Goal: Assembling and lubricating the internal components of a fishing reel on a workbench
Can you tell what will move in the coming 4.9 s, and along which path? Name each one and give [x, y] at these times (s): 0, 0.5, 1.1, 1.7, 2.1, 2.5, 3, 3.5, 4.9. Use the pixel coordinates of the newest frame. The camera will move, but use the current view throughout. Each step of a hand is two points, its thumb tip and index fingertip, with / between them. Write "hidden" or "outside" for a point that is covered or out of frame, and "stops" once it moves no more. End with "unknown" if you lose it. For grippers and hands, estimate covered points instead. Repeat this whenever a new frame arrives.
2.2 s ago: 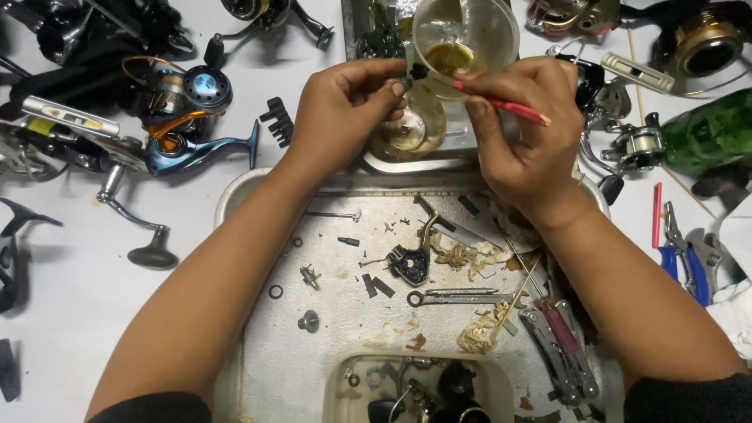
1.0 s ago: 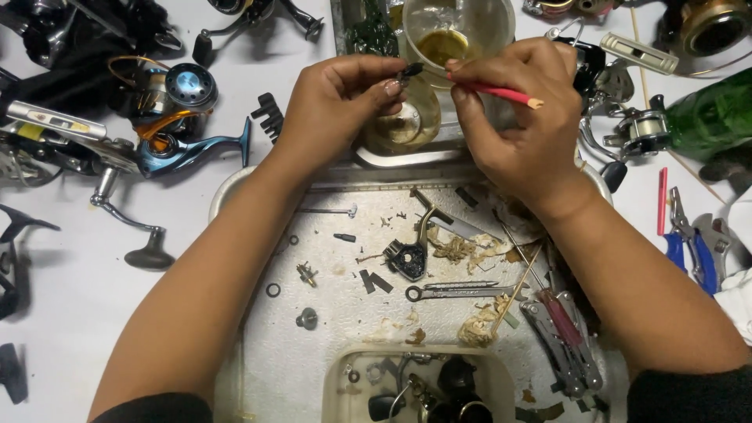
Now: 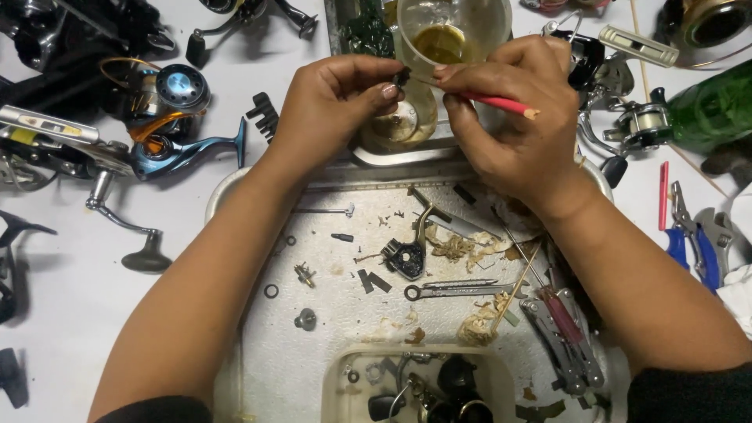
red-handled brush: [468, 94] [477, 83] [488, 66] [484, 70] [497, 64] [471, 94] [470, 91] [477, 90] [482, 82]
right hand: [448, 92]/[444, 82] [453, 85]/[457, 75] [461, 68]/[463, 65] [459, 72]/[458, 68] [476, 65]/[480, 61] [445, 98]/[447, 86] [448, 93]/[454, 85] [452, 91]/[455, 83] [460, 84]/[464, 79]

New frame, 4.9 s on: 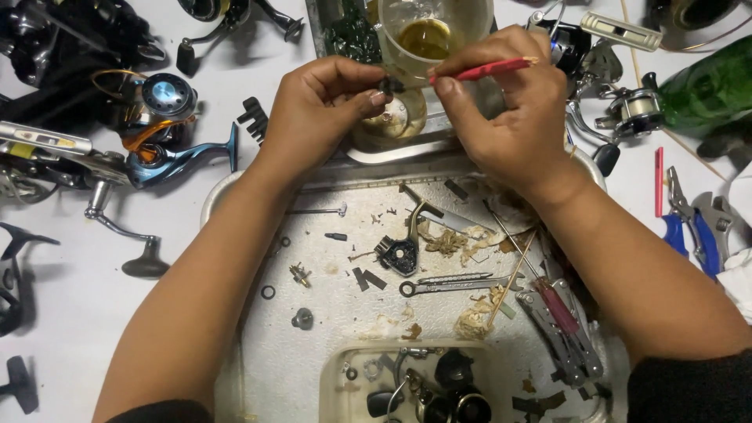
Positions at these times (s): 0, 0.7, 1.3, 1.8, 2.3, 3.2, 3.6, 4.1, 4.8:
red-handled brush: [461, 75] [461, 81] [449, 90] [455, 96] [444, 98] [446, 88] [452, 86] [469, 70] [463, 76]
right hand: [439, 78]/[442, 74] [436, 84]/[436, 78] [429, 95]/[432, 88] [430, 96]/[435, 87] [424, 103]/[430, 99] [426, 97]/[432, 86] [428, 93]/[432, 84] [443, 69]/[450, 62] [437, 76]/[449, 71]

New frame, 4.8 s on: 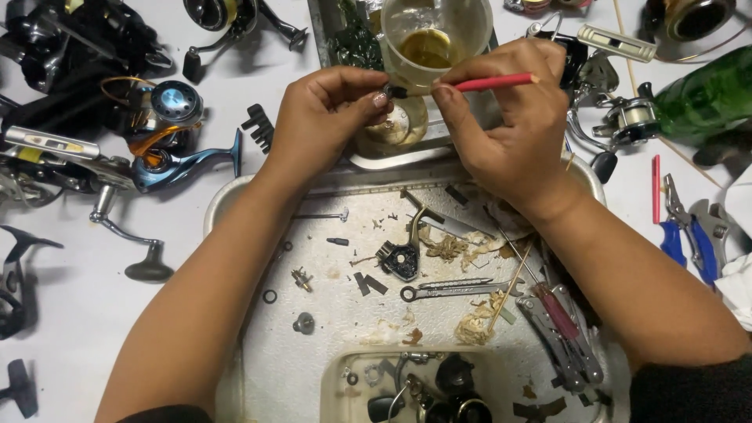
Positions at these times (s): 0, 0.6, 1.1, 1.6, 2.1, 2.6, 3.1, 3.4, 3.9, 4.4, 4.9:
red-handled brush: [464, 85] [468, 74] [474, 69] [456, 98] [452, 112] [459, 109] [453, 109] [464, 93] [460, 93] [464, 91] [480, 72]
right hand: [439, 84]/[451, 80] [443, 76]/[455, 83] [450, 71]/[453, 73] [434, 100]/[441, 94] [428, 109]/[431, 96] [437, 103]/[438, 93] [439, 118]/[432, 101] [446, 100]/[445, 93] [436, 100]/[439, 88] [435, 97]/[450, 86] [450, 76]/[461, 70]

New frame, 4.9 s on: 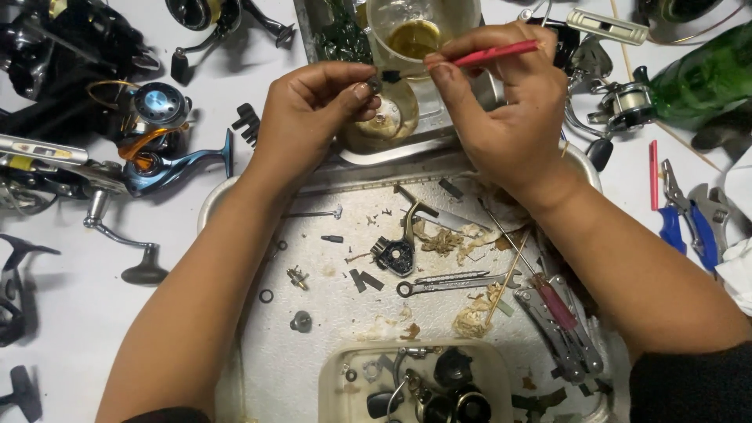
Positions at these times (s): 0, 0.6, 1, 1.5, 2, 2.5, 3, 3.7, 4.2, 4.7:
red-handled brush: [463, 61] [447, 70] [448, 76] [462, 72] [459, 76] [471, 75] [465, 90] [442, 82] [451, 68] [413, 80]
left hand: [369, 90]/[373, 72] [372, 92]/[371, 68] [367, 91]/[371, 69] [372, 99]/[371, 62] [377, 108]/[374, 61] [375, 103]/[368, 50] [373, 100]/[366, 46] [368, 97]/[363, 49] [369, 96]/[361, 47] [363, 91]/[366, 72]
right hand: [433, 66]/[444, 59] [418, 75]/[426, 64] [418, 80]/[426, 70] [429, 70]/[446, 66] [424, 79]/[435, 73] [442, 79]/[455, 67] [437, 88]/[449, 79] [420, 82]/[430, 76] [429, 69]/[436, 66] [397, 95]/[401, 78]

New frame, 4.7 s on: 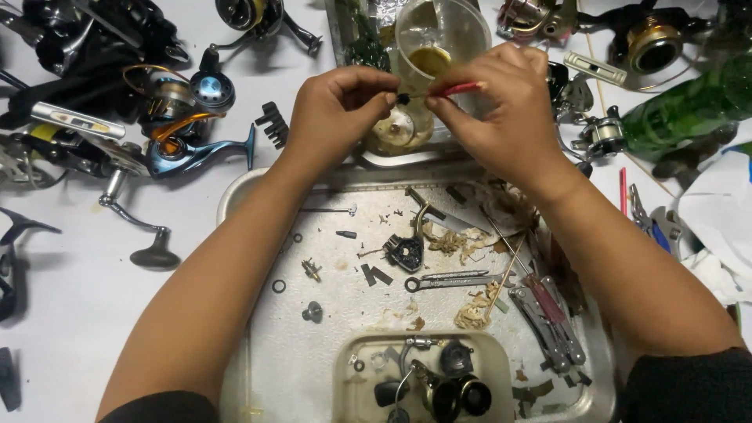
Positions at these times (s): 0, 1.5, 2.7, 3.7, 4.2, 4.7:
red-handled brush: [444, 92] [427, 155] hidden hidden hidden hidden
small metal gear: [395, 95] [397, 101] [457, 161] hidden hidden hidden
crumpled stained tissue: hidden [511, 189] [440, 206] [437, 190] [460, 186] [462, 185]
left hand: [393, 99]/[398, 82] [394, 106]/[402, 92] [455, 174]/[461, 149] [447, 173]/[450, 125] [459, 189]/[457, 145] [456, 186]/[460, 157]
right hand: [426, 105]/[431, 91] [538, 164]/[540, 151] [469, 178]/[459, 161] [452, 164]/[447, 150] [469, 153]/[457, 150] [473, 154]/[465, 145]

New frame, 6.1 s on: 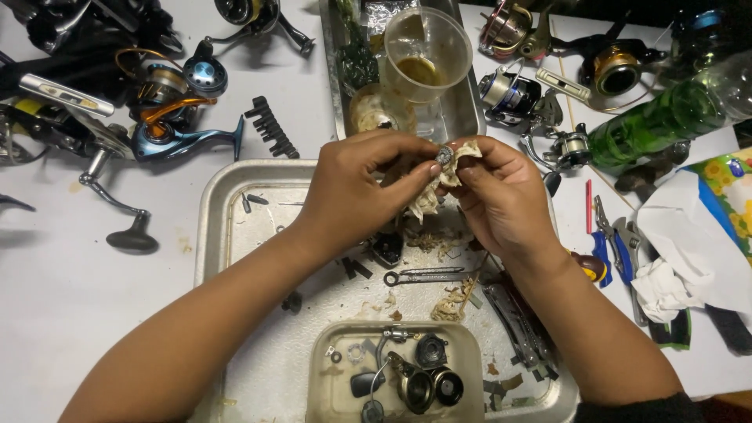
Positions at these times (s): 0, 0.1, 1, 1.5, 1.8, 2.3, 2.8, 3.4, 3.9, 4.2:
small metal gear: [443, 156] [444, 155] [442, 159] [422, 143] [405, 126] [453, 233] [461, 265] [455, 261] [441, 237] hidden
crumpled stained tissue: [442, 181] [441, 182] [437, 189] [426, 203] [409, 197] [457, 149] [425, 159] [422, 176] [501, 126] [446, 172]
left hand: [431, 166]/[437, 148] [432, 168]/[439, 154] [433, 170]/[439, 168] [414, 150]/[420, 151] [393, 134]/[408, 126] [447, 227]/[451, 231] [456, 260]/[460, 263] [453, 258]/[458, 261] [437, 233]/[441, 240] [410, 243]/[426, 230]
right hand: [458, 167]/[453, 149] [460, 166]/[453, 147] [460, 156]/[458, 142] [445, 163]/[443, 143] [422, 199]/[422, 164] [475, 155]/[479, 135] [444, 168]/[448, 191] [447, 177]/[438, 172] [503, 144]/[505, 135] [440, 169]/[446, 157]

